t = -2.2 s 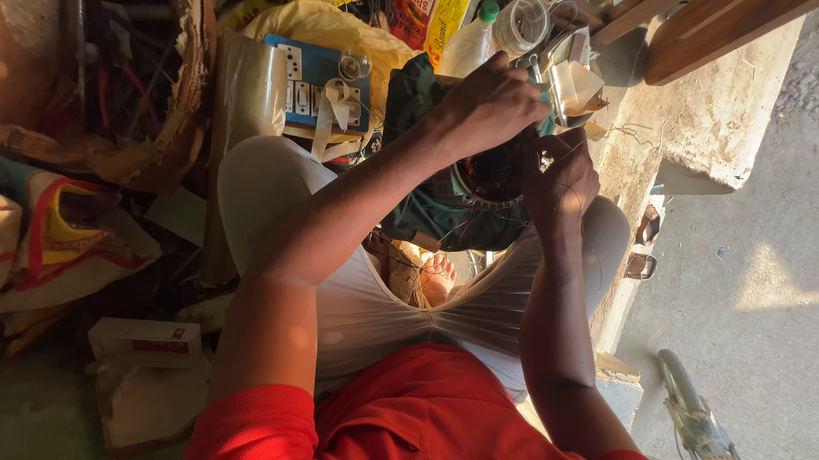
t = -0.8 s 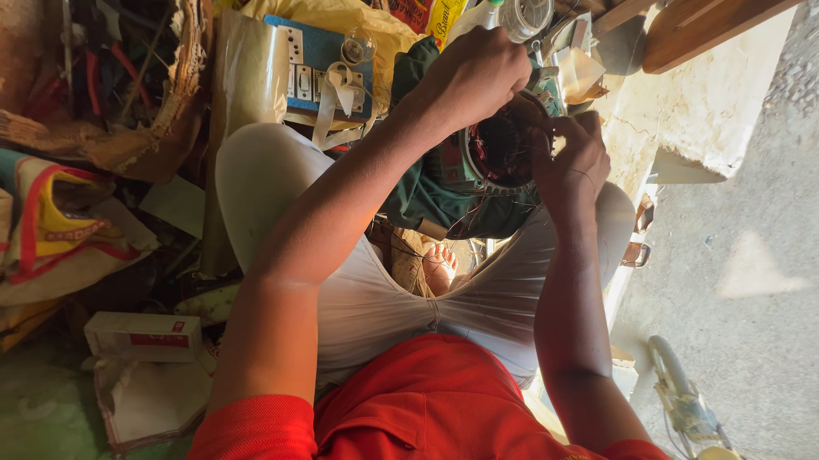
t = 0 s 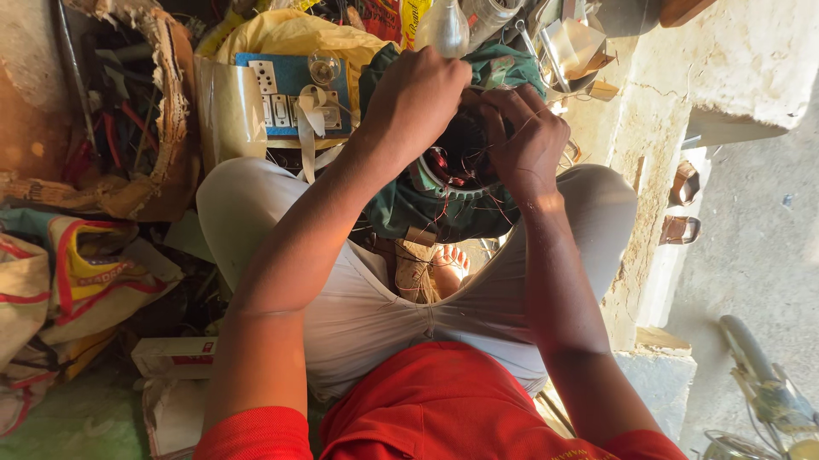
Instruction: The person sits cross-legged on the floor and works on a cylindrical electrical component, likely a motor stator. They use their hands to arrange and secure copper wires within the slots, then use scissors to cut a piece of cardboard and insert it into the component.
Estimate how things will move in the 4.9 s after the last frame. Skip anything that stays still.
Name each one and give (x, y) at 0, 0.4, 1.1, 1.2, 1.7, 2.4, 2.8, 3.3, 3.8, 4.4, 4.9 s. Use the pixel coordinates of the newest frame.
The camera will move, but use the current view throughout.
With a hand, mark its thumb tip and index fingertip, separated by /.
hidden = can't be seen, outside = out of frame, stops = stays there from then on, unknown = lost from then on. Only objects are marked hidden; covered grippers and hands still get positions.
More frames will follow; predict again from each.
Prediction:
left hand: (453, 81)/(453, 84) (439, 94)/(441, 98) (443, 102)/(434, 106) (438, 103)/(434, 109) (453, 107)/(450, 102) (463, 104)/(456, 104) (454, 99)/(446, 109) (459, 106)/(456, 105) (449, 106)/(454, 106) (456, 112)/(452, 109) (460, 109)/(463, 111)
right hand: (485, 107)/(488, 97) (482, 107)/(487, 102) (481, 105)/(479, 97) (481, 106)/(478, 99) (480, 109)/(484, 99) (489, 112)/(491, 113) (490, 110)/(489, 115) (493, 112)/(493, 113) (490, 121)/(488, 110) (486, 126)/(485, 116) (492, 142)/(486, 116)

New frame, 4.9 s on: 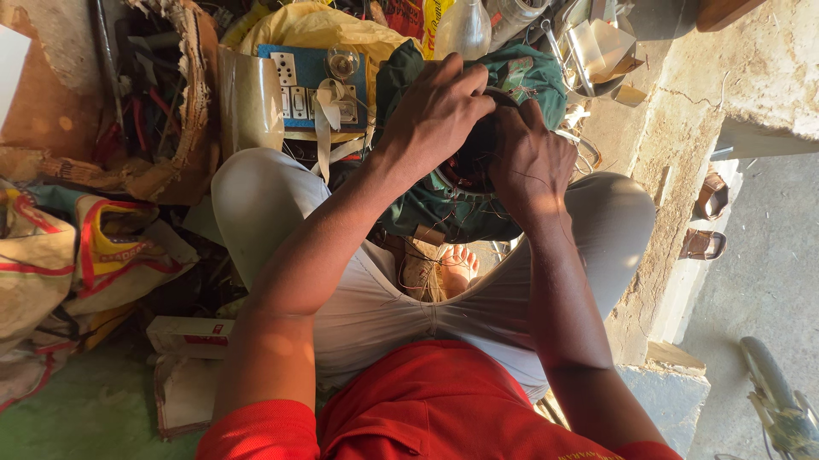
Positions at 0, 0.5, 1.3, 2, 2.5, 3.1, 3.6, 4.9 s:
left hand: (474, 107)/(477, 110) (476, 100)/(473, 103) (478, 104)/(475, 102) (467, 102)/(475, 94) (465, 104)/(468, 100) (467, 102)/(459, 108) (462, 121)/(436, 121) (461, 108)/(464, 100)
right hand: (504, 142)/(499, 116) (508, 119)/(513, 122) (514, 124)/(514, 125) (511, 122)/(509, 116) (508, 126)/(504, 111) (510, 125)/(510, 122) (498, 120)/(504, 110) (495, 127)/(504, 115)

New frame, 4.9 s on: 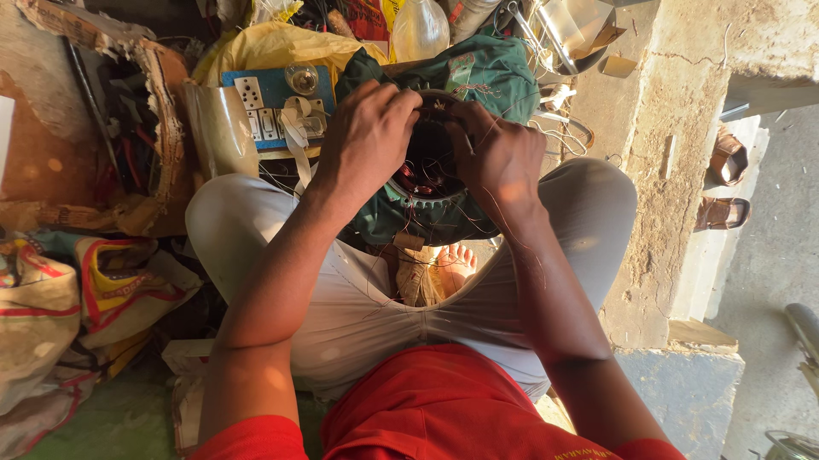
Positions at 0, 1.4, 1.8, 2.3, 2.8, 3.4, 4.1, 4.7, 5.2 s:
left hand: (412, 111)/(413, 103) (405, 113)/(400, 108) (405, 111)/(399, 112) (403, 122)/(403, 117) (401, 150)/(403, 114) (399, 133)/(386, 135) (404, 121)/(387, 127) stops
right hand: (450, 126)/(457, 113) (457, 121)/(449, 98) (458, 130)/(447, 93) (466, 124)/(467, 116) (463, 127)/(470, 119) (460, 128)/(471, 127) (411, 174)/(428, 150) (411, 171)/(415, 168) (402, 165)/(409, 158)

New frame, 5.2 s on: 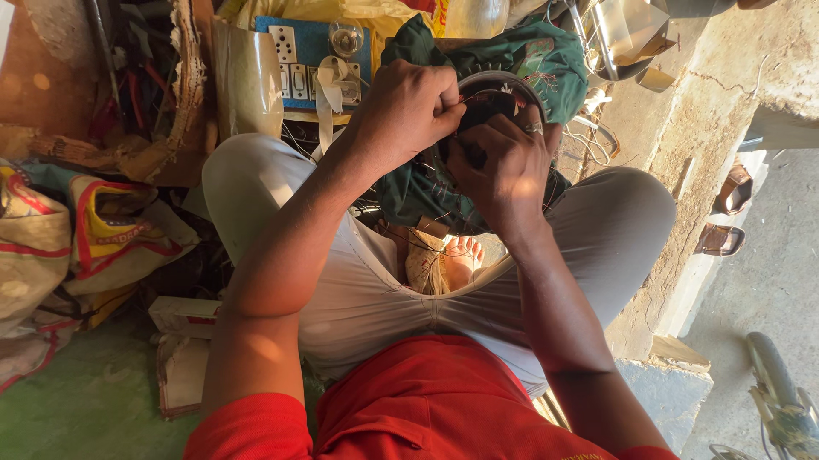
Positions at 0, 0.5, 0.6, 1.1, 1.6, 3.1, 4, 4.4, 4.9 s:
left hand: (462, 107)/(447, 107) (460, 114)/(445, 117) (464, 114)/(445, 112) (473, 105)/(456, 103) (456, 110)/(457, 92) (483, 133)/(467, 106) (471, 112)/(483, 100) (501, 98)/(483, 98) (501, 94)/(484, 95)
right hand: (455, 148)/(465, 142) (457, 154)/(466, 149) (456, 155)/(464, 147) (510, 122)/(526, 110) (502, 126)/(523, 120) (500, 124)/(496, 101) (530, 120)/(541, 109) (524, 118)/(546, 99) (535, 117)/(543, 103)

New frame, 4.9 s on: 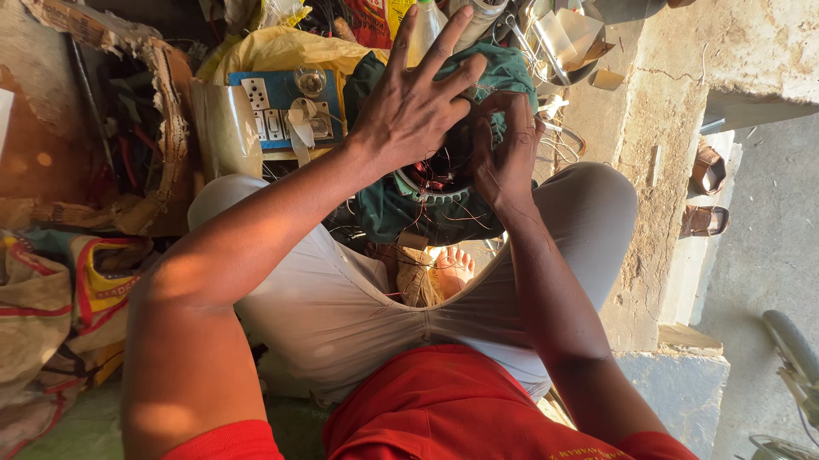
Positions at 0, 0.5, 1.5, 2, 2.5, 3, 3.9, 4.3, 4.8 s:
left hand: (448, 108)/(434, 111) (414, 123)/(407, 120) (430, 114)/(439, 105) (432, 113)/(442, 106) (432, 130)/(430, 109) (421, 117)/(414, 118) (462, 123)/(459, 122) (465, 123)/(470, 125) (462, 124)/(456, 129)
right hand: (483, 124)/(487, 110) (472, 142)/(480, 132) (473, 140)/(471, 131) (477, 145)/(476, 143) (470, 134)/(478, 133) (467, 142)/(465, 128) (472, 160)/(475, 149) (473, 156)/(477, 154) (479, 156)/(481, 157)

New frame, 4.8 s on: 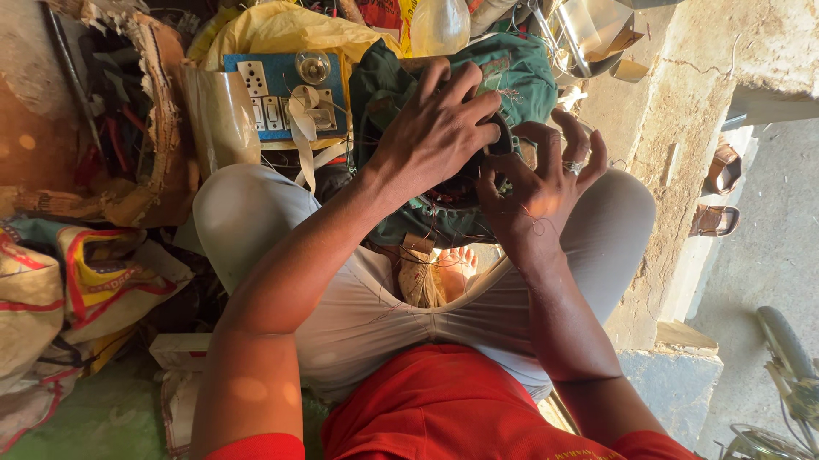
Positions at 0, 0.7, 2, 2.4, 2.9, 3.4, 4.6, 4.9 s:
left hand: (478, 134)/(471, 138) (467, 117)/(475, 115) (473, 110)/(471, 124) (469, 106)/(475, 118) (491, 104)/(490, 104) (486, 108)/(476, 115) (482, 111)/(474, 118) (479, 109)/(472, 121)
right hand: (494, 170)/(496, 172) (498, 149)/(492, 153) (498, 127)/(502, 132) (499, 143)/(507, 145) (497, 141)/(515, 147) (493, 138)/(510, 138) (495, 155)/(497, 153) (493, 153)/(492, 155)

